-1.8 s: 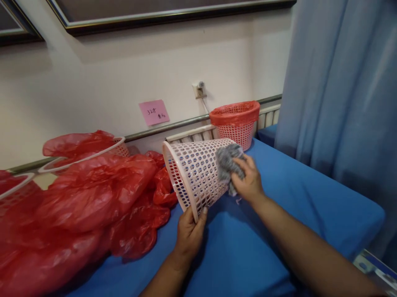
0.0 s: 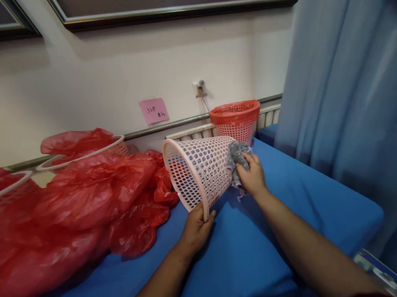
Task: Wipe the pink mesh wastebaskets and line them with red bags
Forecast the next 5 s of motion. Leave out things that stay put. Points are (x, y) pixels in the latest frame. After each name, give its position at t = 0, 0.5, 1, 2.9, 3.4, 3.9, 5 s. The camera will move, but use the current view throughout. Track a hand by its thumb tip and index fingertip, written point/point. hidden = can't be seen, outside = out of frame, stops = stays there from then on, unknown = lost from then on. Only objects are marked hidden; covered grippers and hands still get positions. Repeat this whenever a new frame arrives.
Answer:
gray cleaning cloth: (238, 162) (237, 160) (207, 189) (241, 161) (211, 187) (223, 171) (207, 195)
left hand: (215, 211)/(218, 196) (213, 210)/(219, 198) (216, 214)/(217, 208) (211, 212)/(211, 195) (211, 219)/(220, 203) unknown
right hand: (239, 164)/(239, 153) (240, 164)/(239, 153) (218, 211)/(206, 195) (242, 161)/(241, 154) (222, 203)/(213, 185) (231, 180)/(226, 164) (220, 215)/(206, 201)

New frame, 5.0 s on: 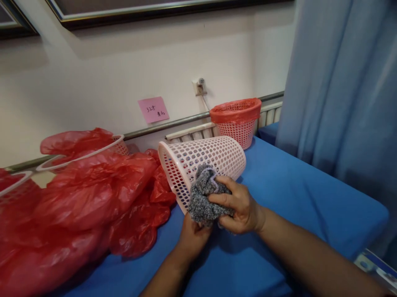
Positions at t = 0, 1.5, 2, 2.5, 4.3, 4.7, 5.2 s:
pink mesh wastebasket: hidden (201, 165) (205, 172) hidden (206, 165) (202, 170) (200, 163)
gray cleaning cloth: (207, 196) (209, 195) (253, 160) (208, 198) (210, 193) (245, 159) (210, 193)
right hand: (221, 216)/(206, 203) (224, 212)/(211, 198) (252, 156)/(248, 151) (223, 218)/(208, 204) (223, 212)/(208, 200) (247, 159)/(245, 151) (223, 214)/(209, 200)

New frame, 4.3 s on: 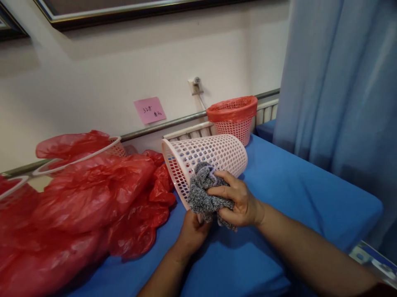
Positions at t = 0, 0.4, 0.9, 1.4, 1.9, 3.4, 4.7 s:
pink mesh wastebasket: (202, 165) (199, 170) (196, 162) (200, 172) (202, 164) (196, 172) (199, 175)
gray cleaning cloth: (207, 192) (241, 157) (206, 193) (247, 158) (207, 192) (240, 155) (245, 157)
left hand: (218, 218)/(216, 208) (211, 211)/(214, 199) (218, 217)/(221, 212) (219, 217)/(222, 199) (212, 213)/(215, 204) (217, 212)/(217, 195) (221, 219)/(224, 199)
right hand: (220, 211)/(204, 199) (244, 157)/(241, 149) (220, 213)/(205, 199) (246, 154)/(244, 148) (222, 205)/(207, 193) (234, 158)/(242, 145) (243, 155)/(245, 143)

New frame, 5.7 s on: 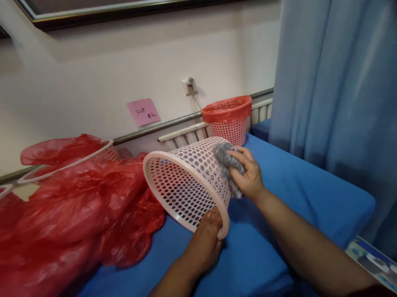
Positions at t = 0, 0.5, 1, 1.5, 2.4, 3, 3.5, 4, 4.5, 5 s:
pink mesh wastebasket: (191, 181) (185, 178) (209, 178) (196, 168) (196, 169) (198, 171) (206, 175) (206, 172) (205, 168) (196, 176)
gray cleaning cloth: (228, 166) (209, 197) (250, 151) (201, 190) (204, 193) (211, 182) (249, 157) (240, 161) (193, 205) (252, 165)
left hand: (221, 231)/(229, 208) (218, 226)/(219, 204) (225, 227)/(237, 207) (206, 213)/(211, 213) (208, 214)/(213, 215) (216, 217)/(226, 207) (212, 216)/(222, 205) unknown
right hand: (234, 169)/(228, 154) (227, 201)/(208, 190) (253, 154)/(253, 141) (212, 205)/(199, 190) (217, 203)/(203, 192) (225, 191)/(212, 176) (249, 155)/(245, 145) (242, 157)/(239, 148) (212, 214)/(195, 209) (255, 155)/(250, 145)

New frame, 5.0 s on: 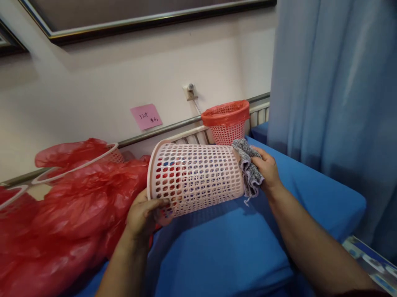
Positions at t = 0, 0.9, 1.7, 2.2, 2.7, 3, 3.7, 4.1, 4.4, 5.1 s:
pink mesh wastebasket: (195, 177) (190, 163) (190, 162) (191, 162) (189, 162) stops
gray cleaning cloth: (248, 167) (236, 164) (230, 193) (230, 202) (230, 196) (229, 174) (226, 180) (232, 191) (228, 173) (234, 183)
left hand: (170, 201)/(172, 186) (213, 150)/(213, 147) (214, 148)/(215, 146) (213, 148)/(215, 146) (212, 149)/(214, 147) stops
right hand: (250, 158)/(246, 148) (240, 165)/(241, 153) (232, 185)/(230, 180) (227, 190)/(226, 187) (229, 180)/(231, 173) (232, 176)/(231, 163) (231, 179)/(227, 166) (234, 187)/(228, 185) (232, 176)/(228, 163) (234, 176)/(233, 170)

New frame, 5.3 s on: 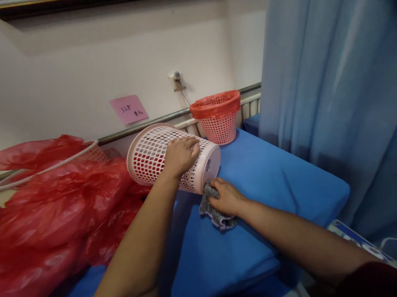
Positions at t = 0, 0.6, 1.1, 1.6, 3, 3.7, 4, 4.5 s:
gray cleaning cloth: (214, 206) (216, 163) (219, 167) (220, 192) (216, 185) (218, 199) (218, 162) (221, 174)
right hand: (211, 194)/(209, 187) (219, 168)/(214, 155) (218, 165)/(217, 154) (220, 184)/(215, 180) (220, 185)/(213, 185) (214, 186)/(212, 182) (219, 162)/(216, 152) (219, 166)/(218, 163)

